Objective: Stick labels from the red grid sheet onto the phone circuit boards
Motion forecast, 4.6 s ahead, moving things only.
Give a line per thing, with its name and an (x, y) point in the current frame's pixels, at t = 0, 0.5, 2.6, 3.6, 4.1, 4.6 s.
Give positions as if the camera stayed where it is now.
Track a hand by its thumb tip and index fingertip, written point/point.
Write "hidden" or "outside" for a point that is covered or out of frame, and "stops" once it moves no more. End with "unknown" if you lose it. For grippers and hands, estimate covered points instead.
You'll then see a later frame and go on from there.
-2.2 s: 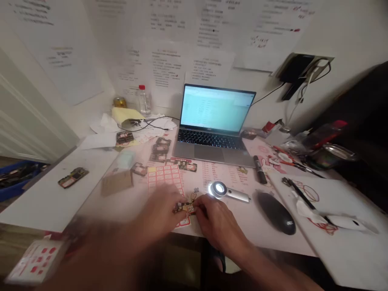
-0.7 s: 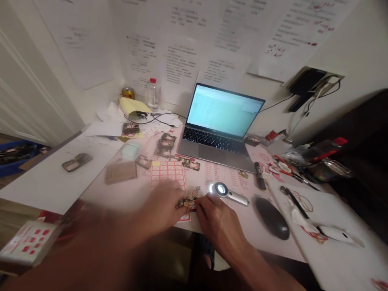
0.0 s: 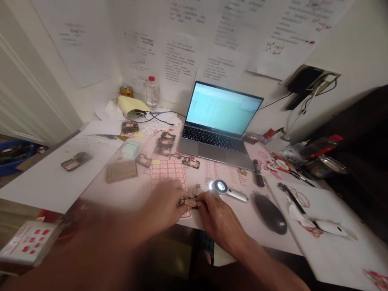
green phone circuit board: (189, 201) (189, 201) (167, 185) (193, 196) stops
left hand: (186, 206)/(187, 203) (187, 205)/(186, 205) (175, 187)/(175, 179) (197, 202)/(203, 193) (200, 199)/(206, 191) (197, 199)/(202, 188)
right hand: (202, 202)/(197, 202) (201, 204)/(196, 209) (313, 216)/(314, 213) (206, 195)/(200, 198) (209, 195)/(202, 192) (208, 193)/(203, 197)

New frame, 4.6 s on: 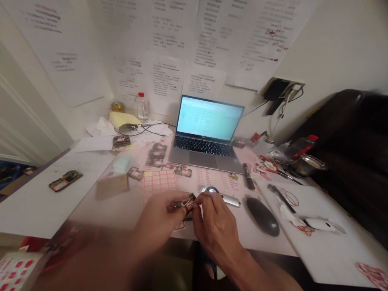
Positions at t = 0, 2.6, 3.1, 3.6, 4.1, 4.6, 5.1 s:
red grid label sheet: (161, 186) (161, 186) (161, 186) (161, 186) (160, 215) (156, 231) (169, 233)
green phone circuit board: (185, 204) (184, 204) (184, 204) (184, 204) (184, 215) (194, 204) (196, 205)
green phone circuit board: (189, 216) (189, 216) (189, 216) (189, 216) (183, 223) (195, 212) (197, 213)
left hand: (189, 209)/(194, 198) (161, 210)/(166, 209) (166, 205)/(163, 207) (160, 212)/(166, 201) (159, 225)/(164, 220) (151, 196)/(160, 184) (149, 202)/(153, 195)

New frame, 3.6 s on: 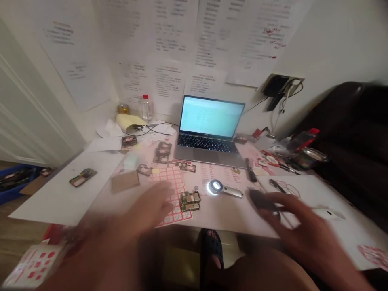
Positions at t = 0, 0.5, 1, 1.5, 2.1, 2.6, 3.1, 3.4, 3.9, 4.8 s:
red grid label sheet: (172, 194) (170, 204) (166, 219) (178, 221) (176, 224) (176, 229) (189, 221) (190, 220) (193, 228) (194, 233)
green phone circuit board: (190, 197) (190, 205) (200, 196) (202, 196) stops
green phone circuit board: (191, 206) (190, 212) (202, 203) (203, 203) stops
left hand: (168, 204)/(174, 195) (168, 214)/(172, 211) (160, 190)/(167, 179) (158, 195)/(161, 189) (158, 201)/(158, 195) (161, 207)/(159, 204) (184, 200)/(187, 201) (186, 198)/(189, 195) (186, 195)/(190, 198) (188, 190)/(190, 187)
right hand: (248, 212)/(246, 199) (203, 213)/(191, 203) (201, 206)/(197, 195) (195, 204)/(188, 200) (185, 227)/(174, 211) (186, 231)/(176, 215) (190, 198)/(187, 192) (193, 196)/(190, 198) (194, 195)/(189, 194) (195, 193)/(192, 198)

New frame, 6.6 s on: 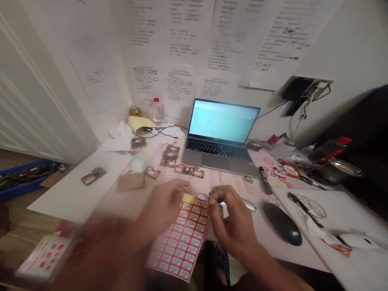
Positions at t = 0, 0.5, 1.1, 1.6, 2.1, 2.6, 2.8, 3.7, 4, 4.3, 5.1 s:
red grid label sheet: (182, 238) (175, 216) (181, 197) (181, 197) (181, 197) (181, 197) (181, 197) (181, 197) (181, 197) (171, 210) (178, 220)
green phone circuit board: (212, 204) (212, 204) (213, 203) (213, 202) (214, 202) (214, 202) (213, 201) (204, 187) stops
lit handheld magnifier: (245, 203) (245, 203) (245, 203) (245, 203) (245, 203) (245, 203) (245, 203) (245, 203) (238, 192) (237, 195) (237, 195)
small red-bordered label: (204, 196) (228, 195) (220, 201) (218, 201) (217, 201) (216, 201) (214, 202) (206, 187) (204, 188) stops
left hand: (180, 191)/(187, 184) (181, 180)/(187, 173) (202, 204)/(207, 206) (201, 205)/(208, 205) (203, 205)/(212, 207) (203, 204)/(212, 209) (204, 204)/(211, 211) (191, 190)/(199, 191) (186, 188)/(193, 182) (163, 186)/(171, 178) (161, 192)/(163, 181)
right hand: (215, 196)/(213, 201) (227, 198)/(232, 206) (221, 202)/(225, 212) (219, 202)/(227, 211) (219, 203)/(226, 213) (218, 204)/(222, 213) (218, 206)/(220, 211) (224, 211)/(218, 199) (221, 214)/(214, 204) (222, 218)/(213, 210) (222, 219)/(214, 213)

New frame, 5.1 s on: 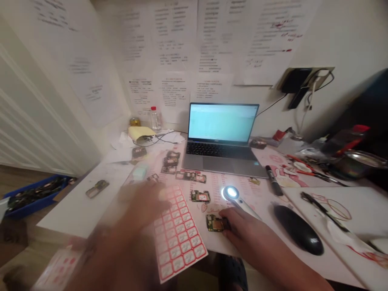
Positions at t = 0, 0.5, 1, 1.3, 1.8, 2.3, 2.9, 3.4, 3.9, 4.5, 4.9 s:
red grid label sheet: (176, 231) (207, 244) (214, 234) (211, 235) (211, 242) (209, 247) (212, 245) (213, 246) (202, 256) (207, 259) (207, 243)
small red-bordered label: hidden hidden hidden hidden hidden hidden (210, 199) (210, 199) (204, 210) (205, 217) (218, 200)
left hand: (163, 200)/(164, 189) (192, 205)/(192, 205) (200, 210)/(204, 207) (200, 209)/(203, 212) (204, 210)/(207, 209) (207, 211)/(208, 209) (206, 208)/(210, 206) (206, 209)/(211, 207) (206, 211)/(202, 219) (198, 204)/(194, 215) (203, 216)/(209, 202)
right hand: (228, 226)/(218, 220) (212, 213)/(209, 202) (211, 211)/(206, 211) (211, 212)/(207, 208) (214, 216)/(206, 208) (210, 212)/(205, 206) (214, 213)/(207, 206) (214, 213)/(207, 207) (206, 223)/(201, 221) (214, 213)/(211, 221) (216, 206)/(214, 209)

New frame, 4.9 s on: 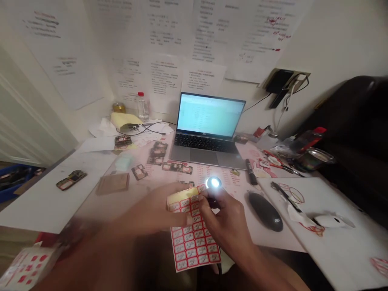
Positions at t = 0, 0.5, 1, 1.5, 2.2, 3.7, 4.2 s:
red grid label sheet: (192, 231) (170, 224) (158, 192) stops
green phone circuit board: (187, 185) (187, 185) (187, 185) (187, 185) (187, 185) (188, 186) (194, 201)
small red-bordered label: (203, 192) (218, 186) (205, 207) (204, 208) (202, 208) (203, 212) (204, 206)
left hand: (189, 207)/(194, 193) (161, 193)/(166, 175) (190, 221)/(197, 219) (190, 225)/(201, 216) (194, 226)/(202, 224) (180, 192)/(184, 189) (184, 207)/(195, 193)
right hand: (201, 197)/(199, 200) (219, 182)/(220, 192) (210, 207)/(216, 217) (210, 209)/(212, 219) (209, 209)/(213, 216) (212, 215)/(203, 210) (216, 213)/(205, 202)

